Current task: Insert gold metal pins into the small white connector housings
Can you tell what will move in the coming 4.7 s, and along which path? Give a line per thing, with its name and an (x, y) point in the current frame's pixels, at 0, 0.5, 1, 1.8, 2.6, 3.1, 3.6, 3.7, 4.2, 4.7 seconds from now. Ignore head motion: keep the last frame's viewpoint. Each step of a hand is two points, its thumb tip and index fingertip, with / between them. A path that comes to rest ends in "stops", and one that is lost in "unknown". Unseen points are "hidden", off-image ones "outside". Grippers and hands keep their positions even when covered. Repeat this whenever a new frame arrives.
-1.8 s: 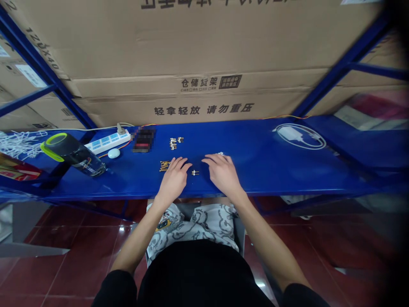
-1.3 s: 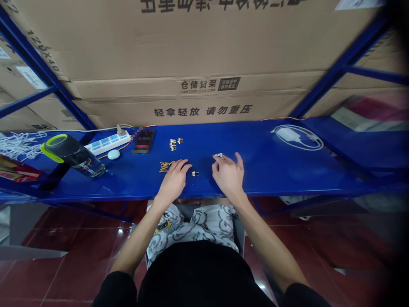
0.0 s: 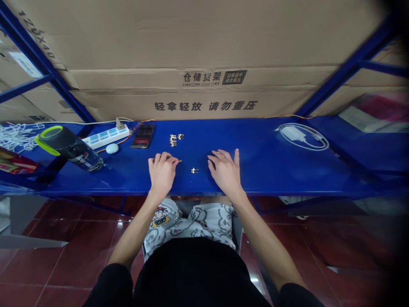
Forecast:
gold metal pin: (179, 161) (189, 163) (193, 162) (194, 162) (195, 163) (194, 163) (194, 162) (194, 162) stops
small white connector housing: hidden hidden (209, 161) (197, 162) (197, 164) (196, 164) (196, 163) (196, 163) stops
left hand: (177, 160)/(178, 162) (186, 163)/(189, 158) (191, 162)/(190, 159) (193, 163)/(193, 160) (194, 164)/(193, 161) (194, 164)/(193, 162) (193, 163)/(192, 160) (194, 164)/(193, 161) (195, 165)/(193, 162) (197, 167)/(194, 164)
right hand: (211, 160)/(207, 157) (214, 160)/(209, 158) (212, 159)/(210, 161) (202, 163)/(198, 162) (200, 166)/(197, 165) stops

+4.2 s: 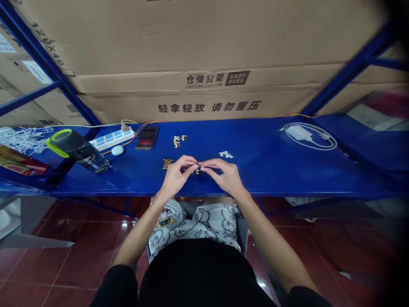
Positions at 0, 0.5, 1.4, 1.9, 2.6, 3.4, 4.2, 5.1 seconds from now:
left hand: (199, 166)/(197, 163) (200, 168)/(197, 165) (200, 167)/(196, 163) (199, 165)/(196, 166) (199, 166)/(197, 171) (198, 167)/(197, 166) (198, 166)/(199, 163) (199, 167)/(197, 169)

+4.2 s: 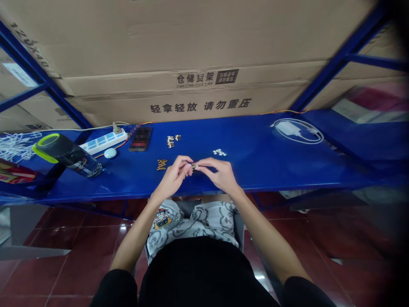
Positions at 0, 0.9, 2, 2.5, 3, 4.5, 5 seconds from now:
left hand: (191, 165)/(192, 163) (192, 166)/(191, 168) (181, 168)/(190, 161) (182, 169)/(190, 163) (183, 169)/(190, 161) (177, 166)/(179, 159) (156, 171)/(156, 170)
right hand: (197, 168)/(194, 166) (198, 165)/(193, 163) (199, 163)/(194, 165) (200, 164)/(194, 166) (205, 165)/(194, 160) (212, 157)/(209, 153) (210, 158)/(205, 155)

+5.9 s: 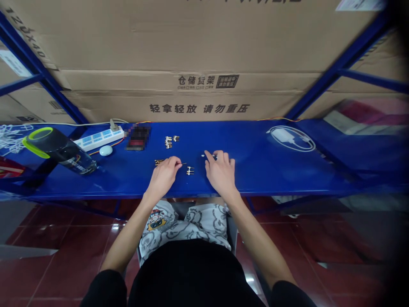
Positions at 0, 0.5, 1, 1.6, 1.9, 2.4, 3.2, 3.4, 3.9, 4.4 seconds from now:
gold metal pin: (184, 164) (187, 165) (190, 167) (191, 168) (191, 169) (190, 168) (189, 172) (189, 172) stops
small white connector housing: hidden (199, 163) (192, 166) (194, 167) (193, 168) (191, 167) (190, 172) (190, 172) (190, 176) (187, 175)
left hand: (180, 165)/(180, 165) (183, 166)/(184, 167) (187, 169)/(186, 168) (188, 170)/(188, 168) (189, 171)/(190, 169) (189, 170)/(189, 169) (191, 173)/(187, 171) stops
right hand: (208, 161)/(206, 152) (201, 163)/(199, 164) (195, 169)/(190, 167) (197, 169)/(193, 168) (197, 169)/(192, 169) (196, 170)/(191, 171) (195, 174)/(190, 175) (195, 176)/(189, 176) (191, 180)/(187, 182) (190, 178)/(185, 181)

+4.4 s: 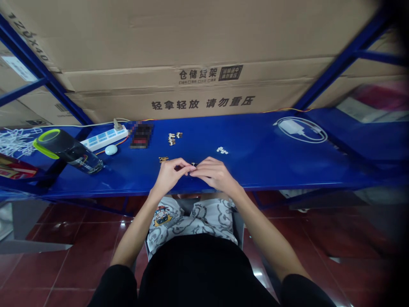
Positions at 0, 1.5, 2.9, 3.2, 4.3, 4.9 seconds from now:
gold metal pin: (192, 171) (193, 161) stops
small white connector housing: (192, 171) (193, 161) stops
left hand: (196, 167)/(193, 169) (194, 166)/(194, 163) (184, 165)/(191, 157) stops
right hand: (195, 174)/(190, 177) (198, 165)/(192, 164) (199, 160)/(195, 161) (205, 161)/(199, 156) stops

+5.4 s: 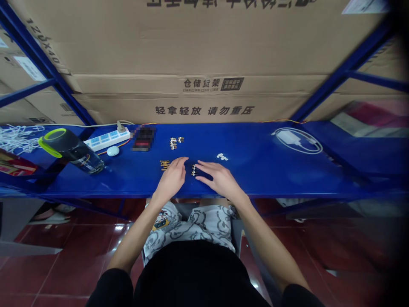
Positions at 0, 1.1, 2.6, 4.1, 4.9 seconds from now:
gold pin with white housing attached: (195, 174) hidden (181, 146) stops
gold metal pin: (196, 170) hidden (181, 143) stops
small white connector housing: (193, 170) hidden (179, 143) stops
gold metal pin: (196, 165) hidden (181, 139) stops
small white connector housing: (194, 165) hidden (179, 139) stops
gold metal pin: hidden hidden (165, 169) (191, 173) (196, 171)
left hand: (183, 166)/(190, 158) (185, 165)/(189, 162) (162, 171)/(161, 168) (189, 174)/(189, 173) (192, 170)/(192, 172)
right hand: (198, 176)/(194, 166) (187, 155)/(182, 154) (183, 148)/(180, 148) (212, 161)/(209, 162) (205, 163)/(203, 165)

